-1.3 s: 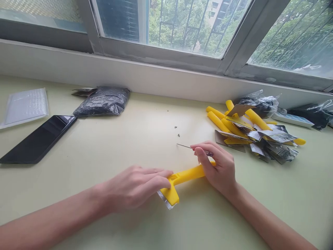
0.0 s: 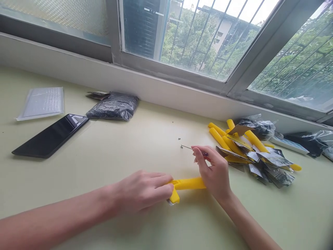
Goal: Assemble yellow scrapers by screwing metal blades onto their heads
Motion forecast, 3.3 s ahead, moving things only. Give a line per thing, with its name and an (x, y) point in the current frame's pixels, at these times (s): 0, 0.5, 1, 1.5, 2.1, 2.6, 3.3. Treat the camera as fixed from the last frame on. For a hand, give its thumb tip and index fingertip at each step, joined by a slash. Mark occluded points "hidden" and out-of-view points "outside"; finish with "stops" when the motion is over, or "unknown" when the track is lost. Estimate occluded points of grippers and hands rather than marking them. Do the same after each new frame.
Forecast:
yellow scraper with metal blade: (184, 184) (181, 179) (178, 180) stops
thin metal screwdriver: (194, 150) (212, 162) (199, 177) (201, 181) (200, 181) (199, 183) (199, 184)
small metal screw: (182, 147) (179, 150) (167, 166) (168, 169) stops
left hand: (162, 192)/(169, 200) (174, 176)/(167, 170) (175, 178)/(168, 172) stops
right hand: (195, 152)/(192, 151) (223, 166)/(215, 161) (209, 181)/(199, 178) (210, 184)/(200, 182) (209, 184)/(199, 181) (208, 187)/(199, 184) (207, 188)/(198, 185)

